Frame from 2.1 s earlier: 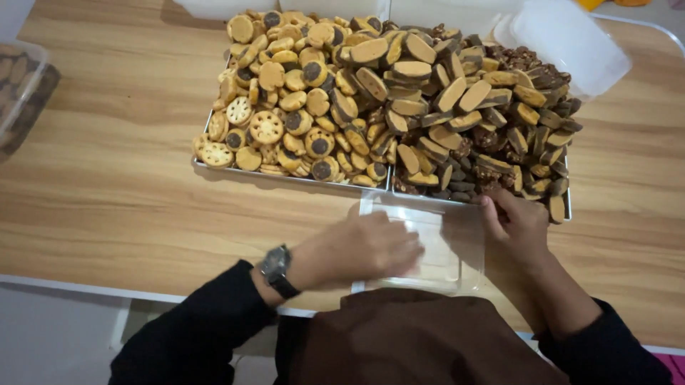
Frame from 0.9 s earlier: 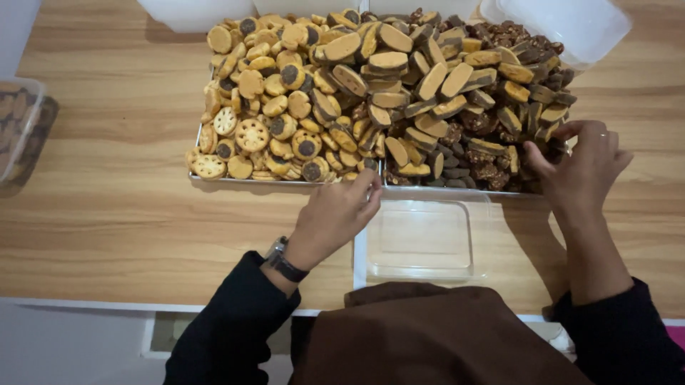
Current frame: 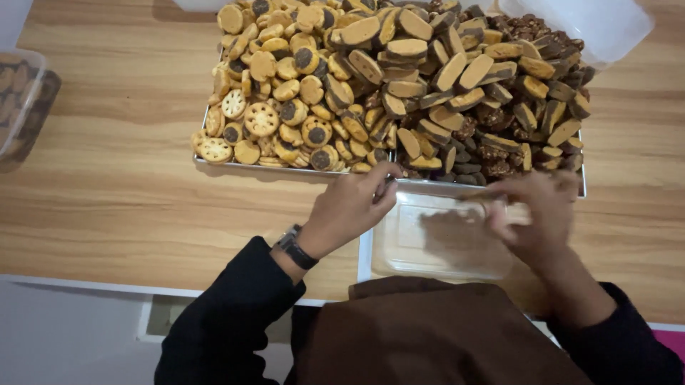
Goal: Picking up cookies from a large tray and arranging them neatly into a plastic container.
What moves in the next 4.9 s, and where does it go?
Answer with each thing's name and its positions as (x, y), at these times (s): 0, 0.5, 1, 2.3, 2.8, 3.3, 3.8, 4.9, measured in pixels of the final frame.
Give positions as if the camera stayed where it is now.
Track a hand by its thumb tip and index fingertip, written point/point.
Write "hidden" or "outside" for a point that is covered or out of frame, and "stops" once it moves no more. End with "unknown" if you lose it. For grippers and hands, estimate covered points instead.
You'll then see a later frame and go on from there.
oval chocolate-edged cookie: (478, 196) (411, 203) (411, 199) (412, 200) (413, 199) (414, 198) (414, 198) (408, 198)
oval chocolate-edged cookie: hidden hidden hidden (462, 173) (449, 201) (442, 200) stops
oval chocolate-edged cookie: (426, 164) (426, 164) (426, 164) (426, 164) (426, 164) (426, 164) (426, 164) (428, 193)
left hand: (394, 189)/(398, 177) (394, 194)/(398, 181) (396, 195)/(400, 182) (416, 221)/(398, 213) (412, 215)/(401, 207) (413, 213)/(403, 205) (415, 213)/(406, 205) (418, 211)/(397, 210)
right hand: (488, 202)/(490, 193) (429, 214)/(437, 210) (418, 227)/(413, 215) (470, 180)/(473, 163) (458, 207)/(467, 194) (447, 212)/(454, 199) (446, 199)/(438, 175) (457, 198)/(444, 192)

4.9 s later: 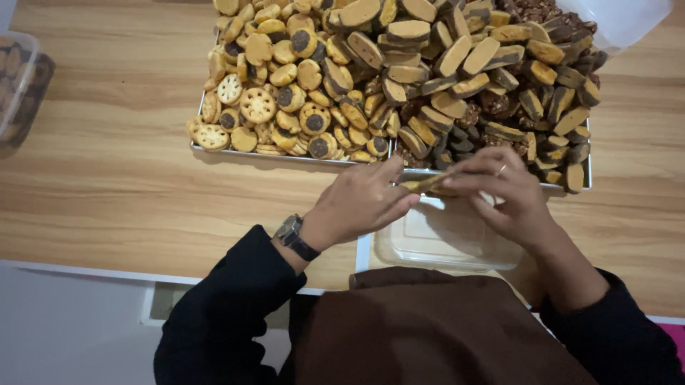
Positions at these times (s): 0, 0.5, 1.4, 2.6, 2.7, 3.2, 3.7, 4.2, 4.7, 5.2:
oval chocolate-edged cookie: (429, 183) (417, 202) (414, 200) (414, 201) (414, 201) (415, 202) (412, 201) stops
oval chocolate-edged cookie: (435, 119) (435, 119) (435, 119) (439, 209) (440, 206) stops
oval chocolate-edged cookie: (422, 130) (422, 130) (422, 130) (422, 130) (422, 130) (422, 130) (422, 130) (436, 127) (447, 138) (454, 176)
left hand: (418, 201)/(397, 200) (411, 196)/(393, 197) (423, 211)/(402, 208) (422, 226)/(402, 211) (423, 226)/(403, 210) (423, 217)/(401, 210) (423, 215)/(398, 209) (438, 151)/(439, 130) (449, 134)/(438, 124) (465, 190)/(446, 175)
right hand: (459, 188)/(446, 181) (440, 225)/(433, 218) (428, 193)/(414, 160) (455, 214)/(454, 207) (453, 210)/(455, 205) (444, 218)/(454, 199) (443, 214)/(448, 199) (453, 189)/(463, 177) (457, 180)/(463, 156) (460, 183)/(464, 170)

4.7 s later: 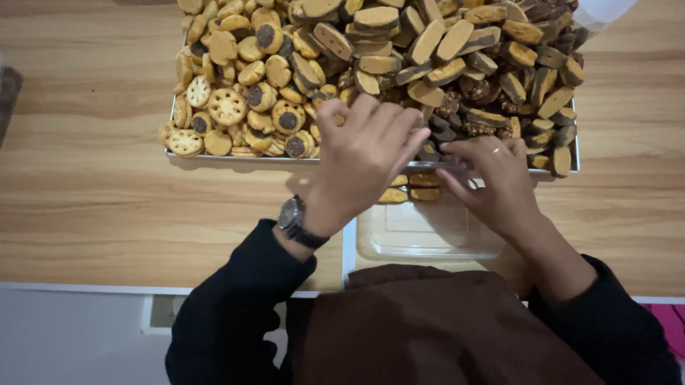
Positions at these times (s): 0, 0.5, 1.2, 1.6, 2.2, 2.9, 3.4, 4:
oval chocolate-edged cookie: (418, 130) (433, 169) (453, 186) stops
oval chocolate-edged cookie: (390, 131) (390, 131) (390, 131) (390, 131) (396, 130) (433, 167) (460, 195) (456, 195)
left hand: (425, 126)/(413, 116) (444, 184)/(425, 169) (421, 193)/(422, 189) (419, 176)/(416, 168) (364, 135)/(414, 121) (427, 174)/(418, 152) (432, 201)/(421, 178) (420, 189)/(411, 194)
right hand: (441, 172)/(446, 147) (443, 175)/(445, 162) (460, 189)/(470, 182) (456, 181)/(467, 179) (443, 172)/(451, 167) (440, 171)/(449, 148) (472, 213)/(472, 194) (464, 210)/(474, 192)

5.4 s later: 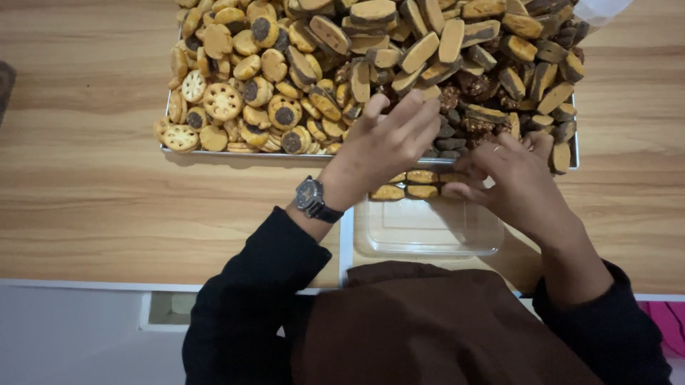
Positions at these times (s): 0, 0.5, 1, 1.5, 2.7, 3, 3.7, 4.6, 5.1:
oval chocolate-edged cookie: (428, 94) (428, 93) (434, 168) (390, 212) (387, 213) (387, 213) (387, 213) (396, 216) (395, 212)
oval chocolate-edged cookie: hidden hidden hidden hidden hidden hidden (428, 168) (429, 208) (425, 209)
left hand: (422, 119)/(422, 126) (432, 116)/(437, 120) (426, 175)/(420, 162) (386, 148)/(399, 146) (412, 106)/(447, 98) (443, 109)/(442, 119) (426, 185)/(419, 155) (407, 239)/(414, 198) (396, 216)/(403, 199)
right hand: (447, 192)/(462, 174) (449, 179)/(457, 166) (448, 173)/(449, 156) (407, 222)/(413, 203) (407, 213)/(414, 209) (425, 200)/(431, 194) (439, 184)/(446, 151) (439, 224)/(444, 206) (435, 218)/(441, 204)

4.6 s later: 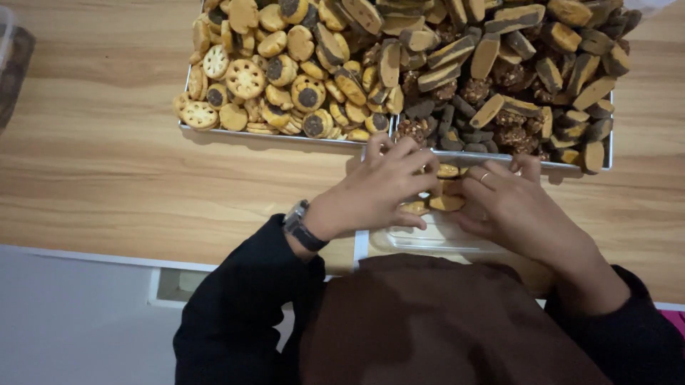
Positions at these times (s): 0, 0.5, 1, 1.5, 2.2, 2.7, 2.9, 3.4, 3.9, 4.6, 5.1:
oval chocolate-edged cookie: (487, 111) (487, 111) (487, 111) (484, 114) (495, 134) (474, 208) (473, 207) (472, 206) (470, 208) (469, 200) (490, 207)
left hand: (422, 232)/(432, 191) (412, 208)/(421, 191) (418, 215)/(425, 198) (433, 234)/(446, 213) (449, 232)/(458, 220) (433, 225)/(453, 213) (433, 225)/(451, 213) (428, 225)/(446, 213) (430, 224)/(451, 213) (431, 224)/(453, 213) (426, 215)/(453, 211)
right hand: (455, 219)/(462, 200) (452, 213)/(459, 198) (455, 189)/(463, 177) (501, 107)/(482, 115) (494, 143)/(491, 134) (476, 219)/(468, 207) (472, 219)/(468, 205) (476, 220)/(472, 200) (482, 213)/(490, 203) (468, 213)/(484, 206) (550, 153)/(567, 124)

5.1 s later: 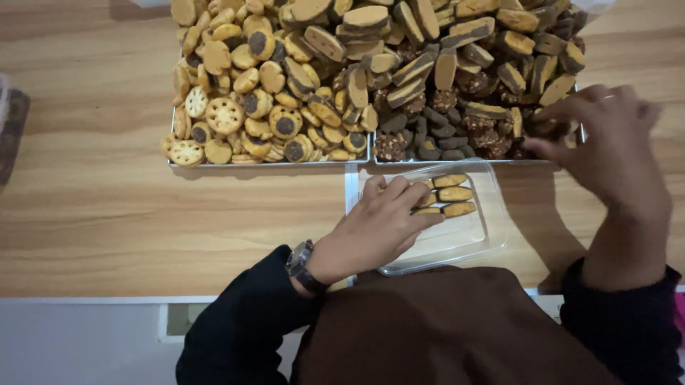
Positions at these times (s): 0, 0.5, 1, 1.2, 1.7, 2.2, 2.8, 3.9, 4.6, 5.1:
clear plastic container: (433, 216) (437, 217) (434, 217) (433, 225) (436, 227) (439, 230) (439, 229) (439, 222) stops
oval chocolate-edged cookie: (427, 212) (428, 211) (426, 213) (432, 222) (435, 227) (437, 230) hidden hidden hidden hidden
oval chocolate-edged cookie: hidden (538, 137) (536, 141) (488, 183) (485, 206) (487, 209) (488, 206) (489, 198) (489, 201) hidden
left hand: (415, 223)/(441, 217) (405, 221)/(434, 219) (412, 229)/(445, 216) (418, 238)/(458, 223) (418, 246)/(456, 231) (420, 257)/(451, 236) (473, 221)/(471, 219) (476, 206)/(471, 213) stops
right hand: (529, 151)/(541, 121) (518, 133)/(537, 131) (561, 156)/(567, 145) (499, 184)/(516, 185) (488, 209)/(499, 200) (491, 230)/(492, 194) (501, 218)/(479, 188) (499, 217)/(500, 191) (501, 225)/(493, 181) (504, 205)/(503, 185)

